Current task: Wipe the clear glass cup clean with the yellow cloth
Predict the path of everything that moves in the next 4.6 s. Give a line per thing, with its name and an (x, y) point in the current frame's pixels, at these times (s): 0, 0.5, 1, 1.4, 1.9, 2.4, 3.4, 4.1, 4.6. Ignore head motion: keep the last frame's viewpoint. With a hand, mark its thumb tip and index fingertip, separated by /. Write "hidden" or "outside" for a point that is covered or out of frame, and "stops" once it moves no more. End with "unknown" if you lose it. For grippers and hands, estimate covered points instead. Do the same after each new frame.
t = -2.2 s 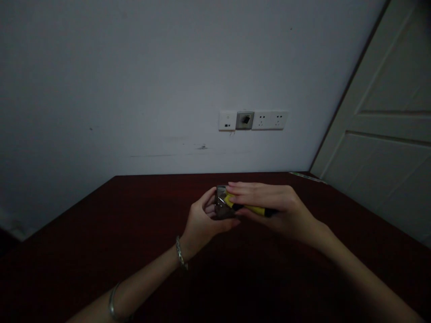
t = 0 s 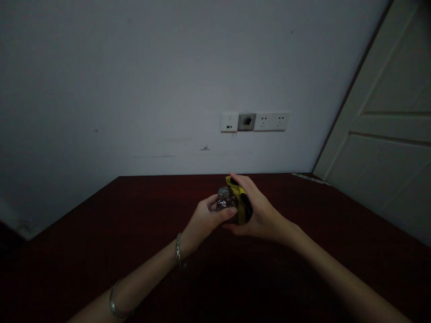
clear glass cup: (227, 203) (234, 198) (230, 204) (228, 205) (231, 208) (227, 207) (228, 208) (225, 205) (228, 209)
yellow cloth with black trim: (240, 198) (246, 199) (244, 200) (247, 201) (251, 200) stops
left hand: (237, 209)/(234, 199) (244, 237)/(223, 182) (244, 233)/(230, 189) (243, 228)/(225, 190) (246, 233)/(229, 189) (245, 226)/(225, 188) (244, 229)/(224, 189) (240, 223)/(223, 188) (243, 229)/(226, 189)
right hand: (228, 226)/(230, 173) (232, 206)/(236, 170) (227, 213)/(231, 173) (234, 200)/(231, 173) (243, 185)/(233, 174) (249, 205)/(232, 185) (245, 199)/(232, 185) (247, 204)/(232, 190) (245, 196)/(233, 184)

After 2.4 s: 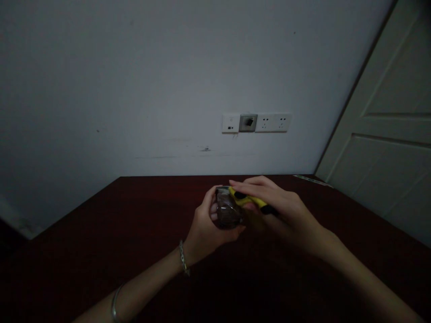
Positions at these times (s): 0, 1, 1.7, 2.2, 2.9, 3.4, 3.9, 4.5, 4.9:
yellow cloth with black trim: (253, 204) (252, 199) (254, 203) (254, 201) (252, 201) (247, 203) (242, 205) (241, 210) (240, 210)
left hand: (247, 228)/(226, 189) (245, 231)/(225, 190) (241, 225)/(224, 189) (244, 231)/(227, 190) (240, 225)/(225, 188) (237, 225)/(228, 189) (238, 225)/(231, 191) stops
right hand: (251, 206)/(233, 185) (247, 200)/(233, 186) (248, 205)/(233, 190) (247, 197)/(234, 184) (248, 203)/(232, 190) (253, 203)/(228, 194) (246, 204)/(224, 196) (245, 208)/(222, 205) (245, 209)/(219, 198)

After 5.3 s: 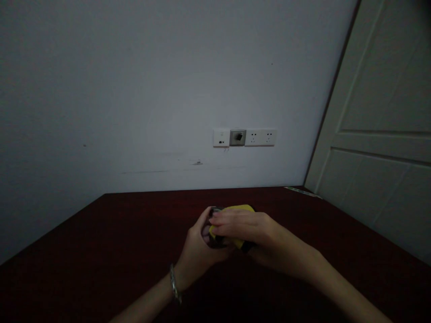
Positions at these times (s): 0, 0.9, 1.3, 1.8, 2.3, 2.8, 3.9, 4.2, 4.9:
clear glass cup: (217, 229) (218, 232) (214, 221) (223, 232) (223, 237) (216, 226) (219, 226) (220, 229) (223, 234)
yellow cloth with black trim: (236, 224) (240, 227) (234, 230) (242, 220) (241, 225) (241, 236) (247, 236) (242, 229) (238, 236)
left hand: (230, 246)/(218, 207) (236, 252)/(218, 206) (230, 243)/(213, 204) (241, 257)/(222, 209) (237, 257)/(225, 214) (234, 247)/(222, 212) (237, 253)/(223, 215) (237, 254)/(219, 214) (237, 252)/(221, 211)
right hand: (239, 237)/(210, 235) (235, 228)/(215, 218) (239, 245)/(208, 245) (234, 218)/(221, 205) (237, 226)/(217, 215) (236, 236)/(215, 227) (239, 244)/(225, 236) (233, 233)/(219, 224) (245, 235)/(213, 226)

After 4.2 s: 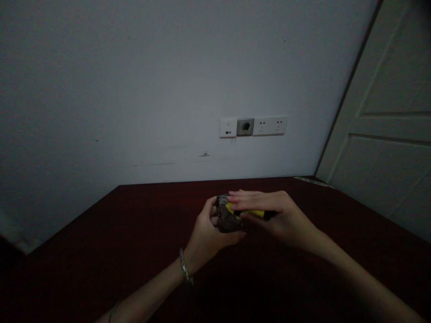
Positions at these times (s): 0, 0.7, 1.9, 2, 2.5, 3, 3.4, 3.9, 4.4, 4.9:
clear glass cup: (229, 214) (232, 219) (239, 220) (236, 216) (231, 210) (233, 215) (241, 209) (235, 213) (236, 217) (237, 218)
yellow cloth with black trim: (252, 214) (247, 220) (258, 202) (255, 199) (247, 214) (243, 211) (249, 204) (247, 206) (261, 211) (262, 203)
left hand: (247, 236)/(228, 201) (246, 236)/(230, 198) (255, 250)/(240, 202) (252, 244)/(240, 203) (245, 225)/(240, 212) (247, 236)/(242, 217) (245, 254)/(226, 188) (244, 240)/(228, 194) (249, 245)/(227, 194) (251, 246)/(228, 195)
right hand: (242, 217)/(229, 209) (254, 219)/(223, 211) (250, 199)/(236, 188) (248, 203)/(236, 183) (236, 254)/(231, 182) (237, 238)/(231, 180) (234, 223)/(243, 172) (230, 231)/(234, 177) (250, 206)/(240, 175) (254, 203)/(239, 189)

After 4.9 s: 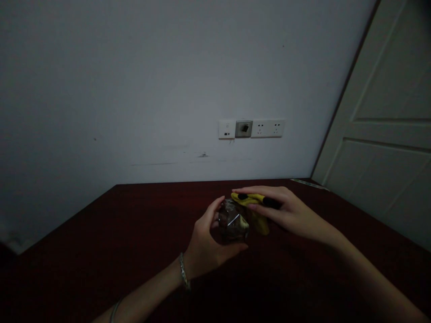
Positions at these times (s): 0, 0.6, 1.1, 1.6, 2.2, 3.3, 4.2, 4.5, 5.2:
clear glass cup: (233, 221) (230, 221) (230, 220) (229, 219) (229, 221) (230, 224) (229, 223) (229, 222) (224, 223)
yellow cloth with black trim: (257, 206) (251, 208) (252, 212) (251, 212) (249, 209) (249, 214) (250, 214) (248, 216) (245, 225)
left hand: (245, 248)/(225, 198) (243, 247)/(222, 198) (244, 246)/(223, 198) (245, 244)/(221, 196) (245, 244)/(222, 198) (242, 249)/(222, 200) (241, 248)/(222, 200) (240, 246)/(222, 199) (238, 239)/(222, 200)
right hand: (249, 206)/(235, 192) (257, 213)/(231, 196) (263, 215)/(231, 203) (253, 213)/(228, 202) (243, 212)/(227, 198) (257, 216)/(227, 205) (259, 216)/(229, 204) (259, 219)/(227, 208) (257, 224)/(221, 217)

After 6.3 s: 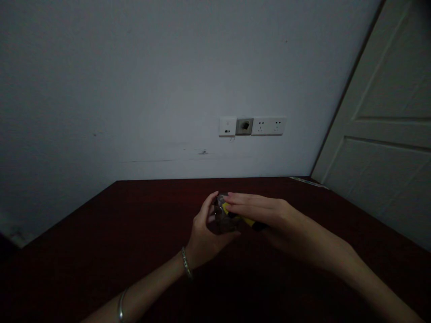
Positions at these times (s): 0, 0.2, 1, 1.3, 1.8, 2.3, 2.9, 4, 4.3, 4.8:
clear glass cup: (226, 214) (227, 214) (224, 208) (219, 205) (226, 209) (228, 213) (225, 214) (230, 218) (224, 215) (232, 215)
yellow cloth with black trim: (246, 219) (246, 215) (246, 202) (247, 213) (250, 210) (251, 206) (246, 211) (252, 203) (252, 204) (249, 209)
left hand: (240, 233)/(218, 193) (240, 235)/(218, 193) (238, 230)/(217, 191) (234, 223)/(216, 191) (239, 231)/(218, 190) (243, 237)/(220, 192) (239, 233)/(220, 191) (242, 236)/(229, 194) (241, 233)/(223, 193) (245, 239)/(225, 194)
right hand: (261, 219)/(223, 208) (259, 216)/(224, 201) (258, 205)/(231, 186) (259, 215)/(226, 205) (265, 212)/(228, 202) (266, 210)/(231, 197) (257, 210)/(227, 200) (253, 212)/(224, 201) (257, 223)/(220, 215) (264, 211)/(232, 200)

